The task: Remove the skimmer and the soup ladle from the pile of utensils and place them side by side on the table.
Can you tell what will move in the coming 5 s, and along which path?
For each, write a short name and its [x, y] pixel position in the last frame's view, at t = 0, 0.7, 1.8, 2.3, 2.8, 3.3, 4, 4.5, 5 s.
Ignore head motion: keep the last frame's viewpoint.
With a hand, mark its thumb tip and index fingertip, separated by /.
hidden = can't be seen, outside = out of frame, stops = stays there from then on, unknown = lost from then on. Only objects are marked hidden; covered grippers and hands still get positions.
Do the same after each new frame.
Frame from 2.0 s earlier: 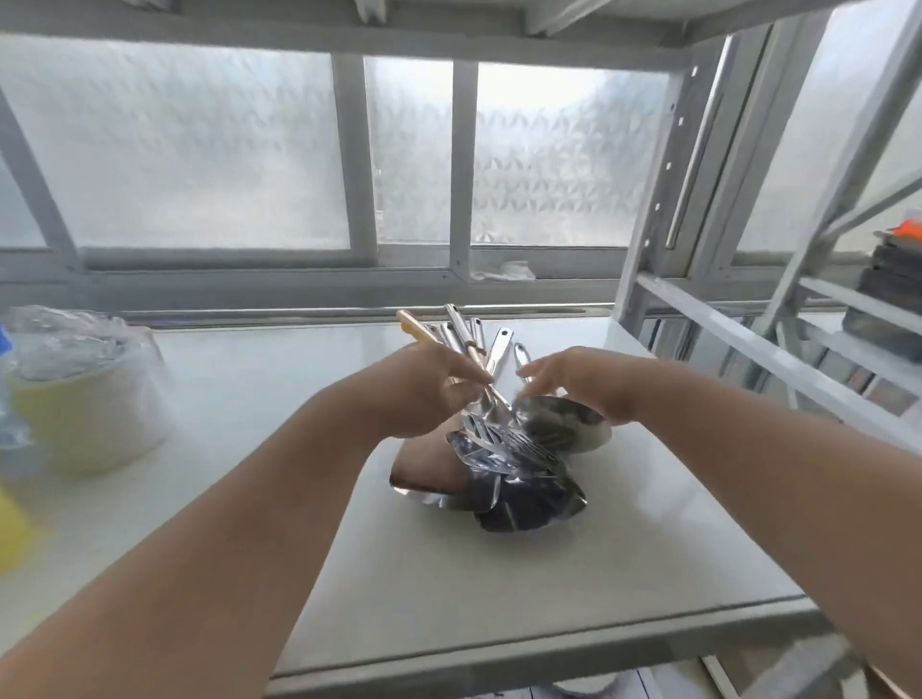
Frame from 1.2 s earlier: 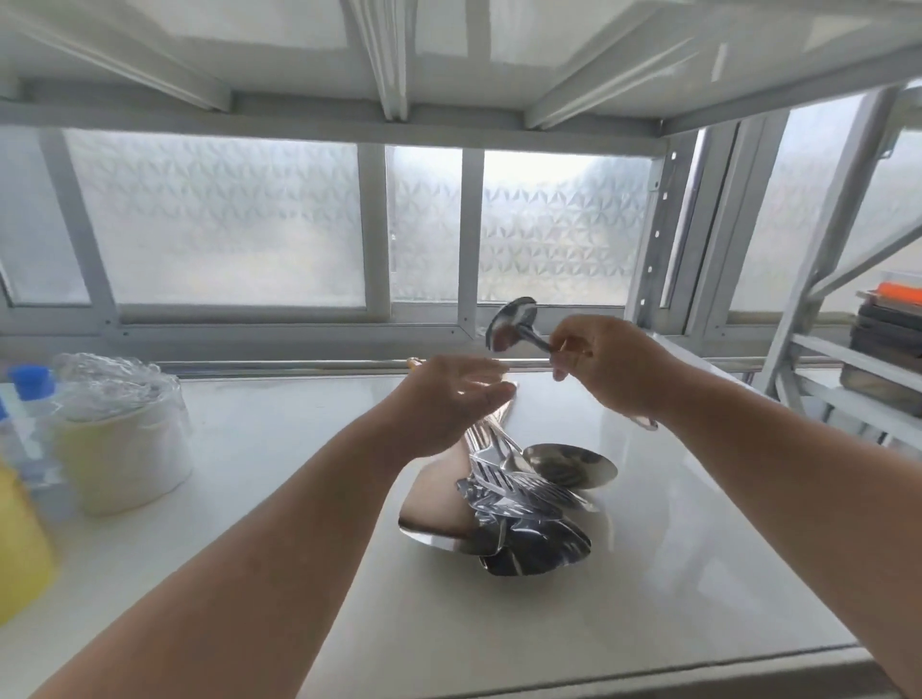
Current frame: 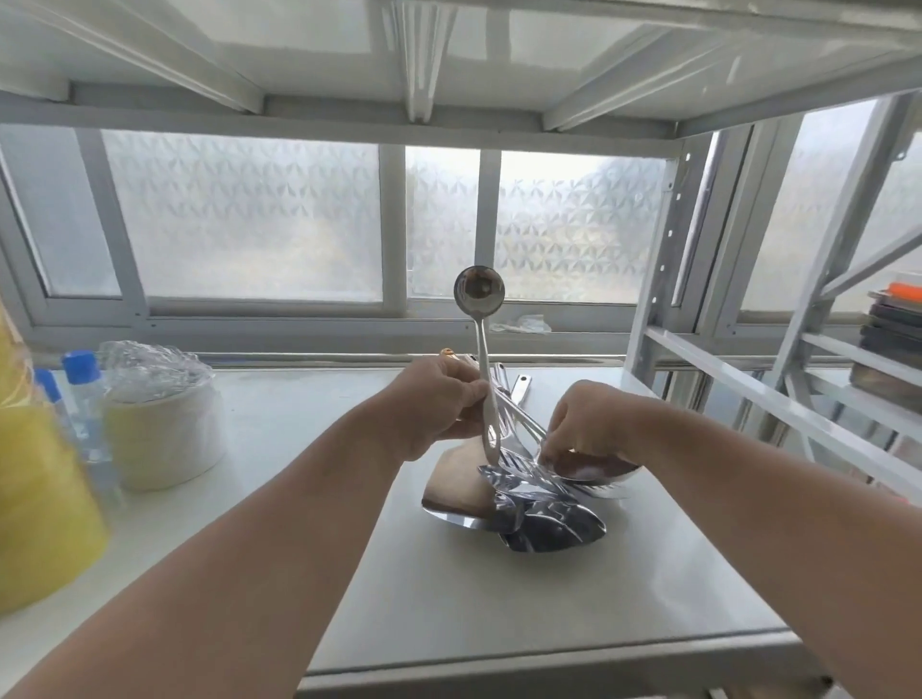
small steel soup ladle: [484, 360] [526, 344] [651, 383] [621, 384] [636, 406] [632, 391] [624, 422] [652, 360] [669, 454]
large ladle with orange-trimmed handle: [529, 424] [598, 374] [690, 360] [673, 376] [700, 423] [647, 393] [630, 419] [658, 359] [696, 412]
left hand: [480, 391]/[488, 398] [489, 363]/[484, 394] [643, 418]/[650, 427] [643, 433]/[645, 434] [674, 453]/[668, 451] [648, 402]/[618, 400] [603, 421]/[592, 406] [647, 381]/[607, 328] [654, 450]/[643, 471]
right hand: [544, 461]/[558, 454] [635, 366]/[619, 372] [668, 387]/[669, 412] [660, 390]/[641, 414] [675, 436]/[676, 444] [649, 427]/[638, 455] [673, 466]/[680, 458] [657, 412]/[666, 430] [661, 416]/[666, 448]

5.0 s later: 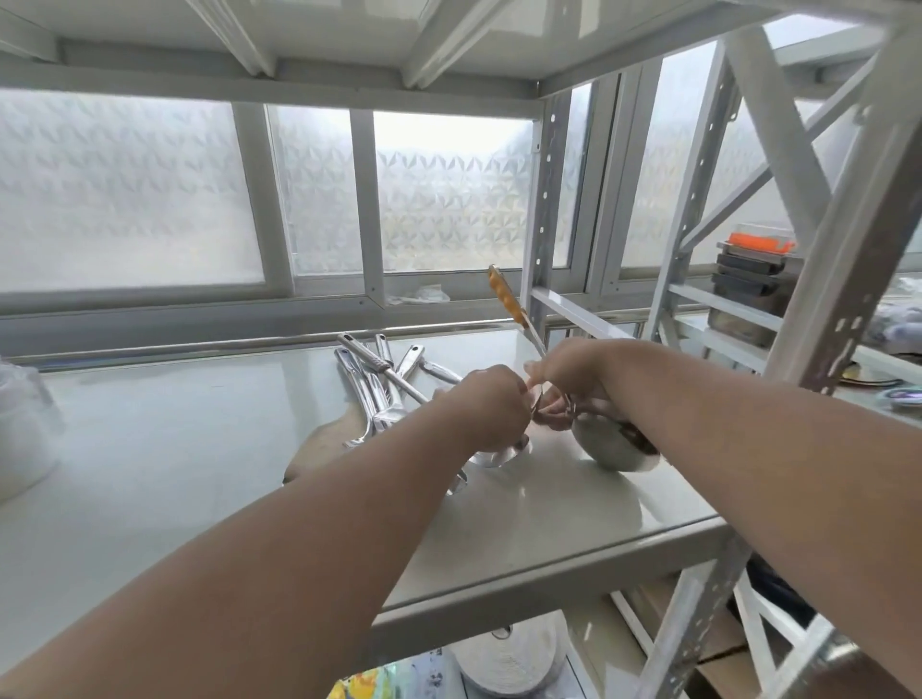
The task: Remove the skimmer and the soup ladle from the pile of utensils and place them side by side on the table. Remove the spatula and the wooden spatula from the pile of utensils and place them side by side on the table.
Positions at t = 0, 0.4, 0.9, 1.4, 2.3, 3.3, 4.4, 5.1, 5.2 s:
small steel soup ladle: [534, 404] [549, 401] [507, 381] [483, 375] stops
large ladle with orange-trimmed handle: [549, 360] [574, 379] [554, 403] [532, 381] stops
slotted steel spatula: [418, 396] [418, 396] [418, 396] [418, 396] [383, 380] [7, 431] outside stops
slotted steel spatula: [380, 398] [380, 398] [380, 398] [380, 398] [371, 368] [129, 406] [73, 480] stops
wooden spatula: [343, 432] [343, 432] [343, 432] [343, 432] [343, 432] [343, 432] [343, 432] [259, 440] [236, 438]
solid steel spatula: [369, 418] [369, 418] [369, 418] [369, 418] [369, 418] [369, 418] [369, 418] [272, 443] [277, 438]
left hand: [523, 402]/[512, 422] [568, 422]/[544, 432] [515, 421]/[546, 411] [376, 357]/[384, 346] [374, 380]/[316, 410] [89, 440]/[117, 426] [330, 423]/[294, 438] [219, 438]/[212, 436] [193, 434]/[189, 432]
right hand: [530, 369]/[537, 398] [556, 375]/[562, 398] [577, 406]/[574, 422] [458, 365]/[447, 365] [393, 367]/[402, 373] [183, 402]/[185, 398] [364, 407]/[396, 406] [350, 433]/[369, 426] [360, 423]/[368, 420]

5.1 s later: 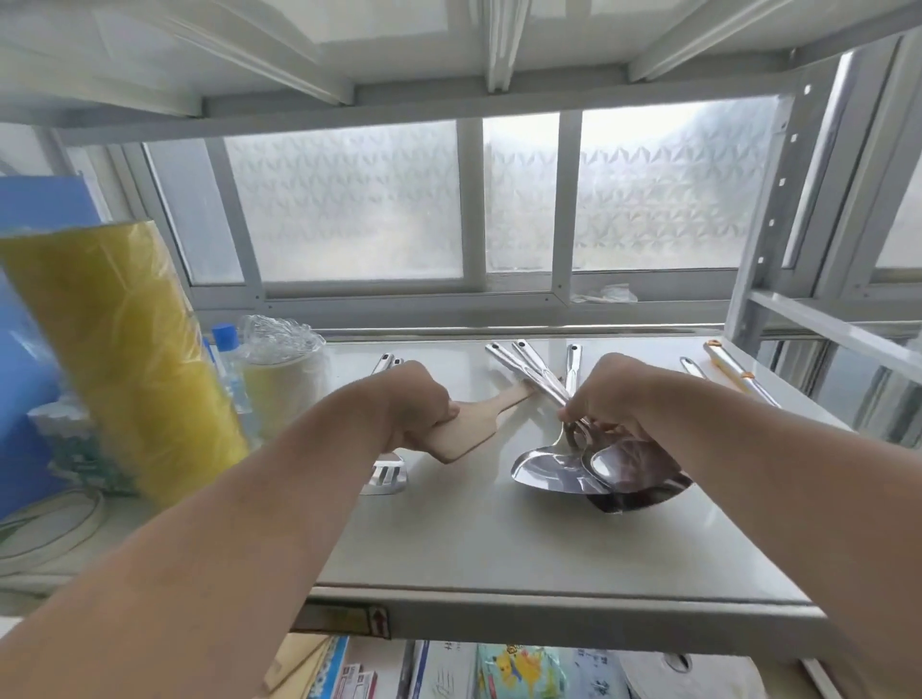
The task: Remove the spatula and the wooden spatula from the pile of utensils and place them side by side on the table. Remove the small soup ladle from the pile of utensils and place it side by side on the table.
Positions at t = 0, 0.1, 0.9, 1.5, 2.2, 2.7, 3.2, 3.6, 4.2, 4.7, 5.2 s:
small steel soup ladle: [697, 373] [697, 373] [697, 373] [697, 373] [697, 373] [697, 373] [697, 373] [697, 373] [711, 400] [684, 413] [692, 431]
large ladle with orange-trimmed handle: [753, 386] [753, 386] [753, 386] [753, 386] [753, 386] [753, 386] [753, 386] [753, 386] [721, 430] [699, 441] [669, 433]
wide rounded steel spatula: [563, 429] [563, 429] [541, 424] [557, 426] [507, 418] [496, 413] [529, 403] stops
solid steel spatula: [579, 429] [579, 429] [579, 429] [586, 422] [557, 407] stops
solid steel spatula: [576, 418] [580, 413] [570, 422] [589, 410] [587, 395] [579, 420] [618, 412] stops
left hand: [453, 410]/[442, 407] [434, 403]/[425, 401] [516, 428]/[498, 439] [566, 424]/[543, 447] [520, 422]/[489, 418] [586, 455]/[551, 445] [654, 416]/[630, 377] [776, 449]/[754, 400] [709, 431]/[659, 428] [694, 454]/[680, 441] [676, 405]/[687, 402]
right hand: [562, 422]/[580, 419] [571, 414]/[580, 413] [555, 420]/[562, 424] [571, 409]/[582, 409] [587, 394]/[581, 388] [589, 423]/[586, 411] [691, 394]/[683, 379] [816, 435]/[814, 425] [759, 444]/[757, 440] [709, 437]/[695, 424] [700, 429]/[690, 431]

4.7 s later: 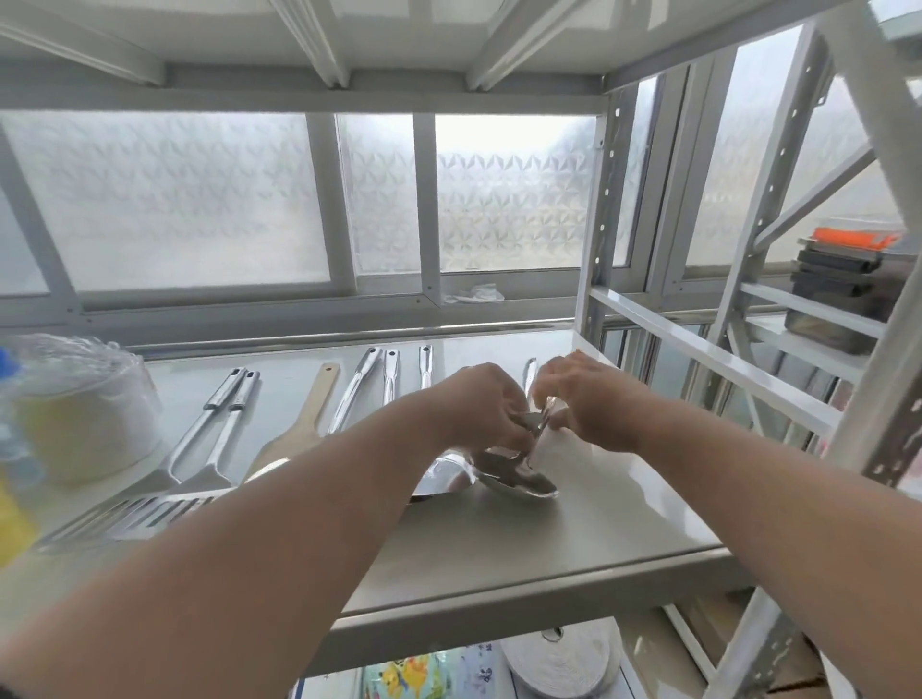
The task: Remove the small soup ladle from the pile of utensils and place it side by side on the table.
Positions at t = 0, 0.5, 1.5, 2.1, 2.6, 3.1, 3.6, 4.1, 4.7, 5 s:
small steel soup ladle: [529, 404] [532, 420] [516, 333] [521, 354] [488, 336] [531, 455] [543, 438] [552, 431] [548, 413] [550, 405]
large ladle with orange-trimmed handle: [540, 428] [513, 424] [532, 363] [537, 380] [595, 412] [605, 407] [606, 416] [610, 409] [611, 401] [619, 397]
left hand: [530, 442]/[520, 431] [507, 398]/[520, 395] [532, 293]/[506, 295] [480, 280]/[476, 290] [414, 292]/[415, 300] [499, 393]/[497, 391] [604, 488]/[593, 458] [625, 527]/[599, 498] [602, 478]/[593, 471] [594, 464]/[591, 454]
right hand: [549, 424]/[537, 413] [539, 417]/[531, 420] [516, 339]/[519, 366] [519, 356]/[519, 381] [586, 394]/[595, 399] [593, 410]/[612, 417] [620, 446]/[618, 416] [629, 434]/[620, 415] [629, 429]/[623, 406] [646, 427]/[636, 403]

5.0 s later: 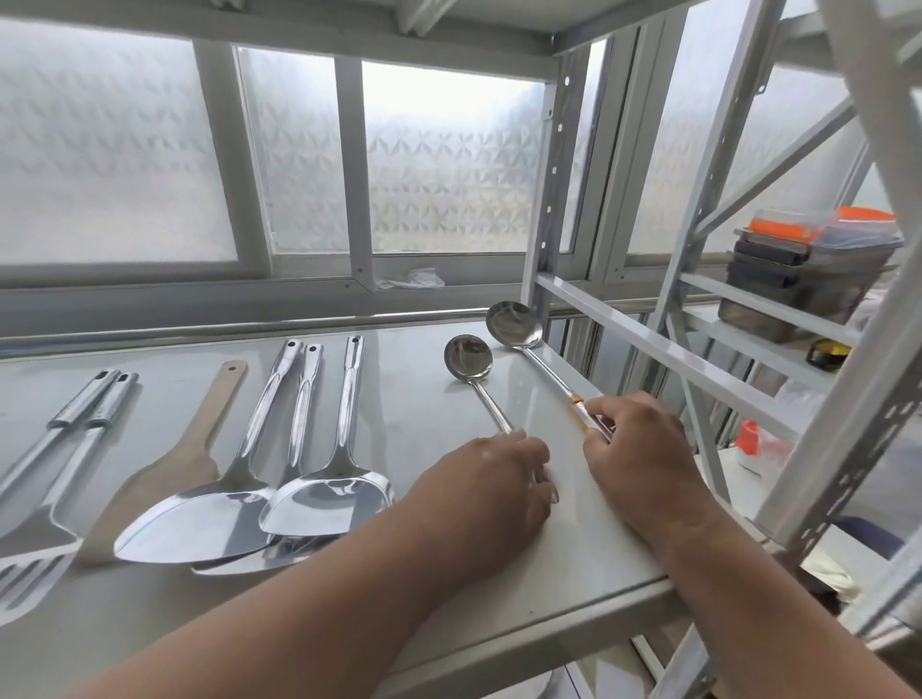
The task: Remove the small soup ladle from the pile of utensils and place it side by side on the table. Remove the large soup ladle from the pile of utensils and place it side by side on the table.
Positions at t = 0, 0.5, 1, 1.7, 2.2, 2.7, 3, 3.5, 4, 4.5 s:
small steel soup ladle: [497, 412] [515, 393] [525, 397] [533, 397] [532, 396] [524, 397] stops
wide rounded steel spatula: [245, 453] [245, 453] [245, 453] [245, 453] [245, 453] [245, 453] [245, 453] [212, 469] [129, 519] [165, 448]
solid steel spatula: [294, 458] [294, 458] [294, 458] [294, 458] [294, 458] [294, 458] [294, 458] [300, 453] [244, 485] [274, 422]
solid steel spatula: [343, 440] [343, 440] [343, 440] [343, 440] [343, 440] [343, 440] [343, 440] [295, 451] [213, 479] [253, 415]
left hand: [547, 479]/[542, 466] [553, 454]/[549, 450] [557, 454]/[563, 446] [558, 454]/[572, 438] [559, 455]/[567, 425] [367, 395]/[363, 326] [285, 441]/[264, 385] [324, 456]/[280, 439] [248, 484]/[279, 386] [154, 316]/[194, 363]
right hand: [599, 431]/[588, 404] [597, 423]/[590, 398] [599, 433]/[592, 404] [602, 430]/[598, 403] [592, 430]/[604, 403] [443, 380]/[445, 350] [375, 411]/[319, 388] [305, 432]/[287, 396] [337, 380]/[291, 350] [418, 363]/[431, 341]

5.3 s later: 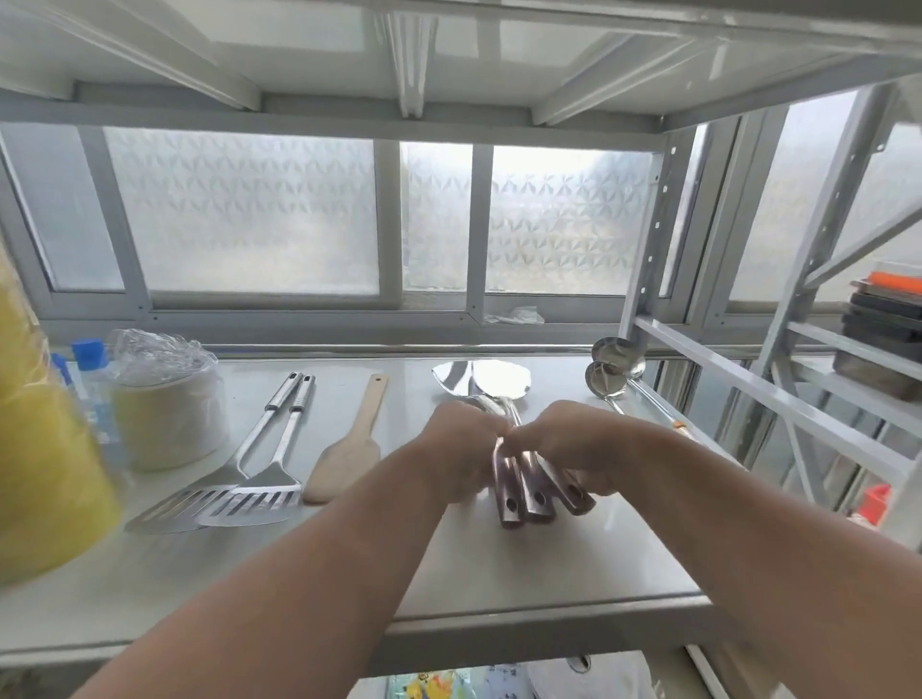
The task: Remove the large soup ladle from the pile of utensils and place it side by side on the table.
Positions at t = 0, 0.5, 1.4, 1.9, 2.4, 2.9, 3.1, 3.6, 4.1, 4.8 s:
wide rounded steel spatula: [497, 429] [512, 421] [511, 437] [513, 434] [513, 434] [511, 434] [527, 419] [520, 418] stops
solid steel spatula: [490, 440] [493, 447] [522, 442] [522, 442] [522, 442] [497, 441] [477, 427] [458, 424] [443, 428] [437, 426]
solid steel spatula: [524, 432] [530, 426] [571, 425] [583, 421] stops
left hand: [505, 449]/[509, 444] [501, 440]/[513, 433] [571, 497]/[534, 428] [570, 494]/[533, 425] [571, 496]/[534, 426] [517, 489]/[500, 466] [489, 471]/[473, 453] [468, 468]/[450, 479] [457, 474]/[449, 478] [449, 465]/[431, 480]
right hand: [501, 453]/[521, 463] [514, 435]/[534, 442] [582, 459]/[584, 453] [596, 445]/[596, 445] [598, 446]/[600, 451] [524, 489]/[525, 464] [531, 467]/[537, 456] [525, 455]/[537, 457] stops

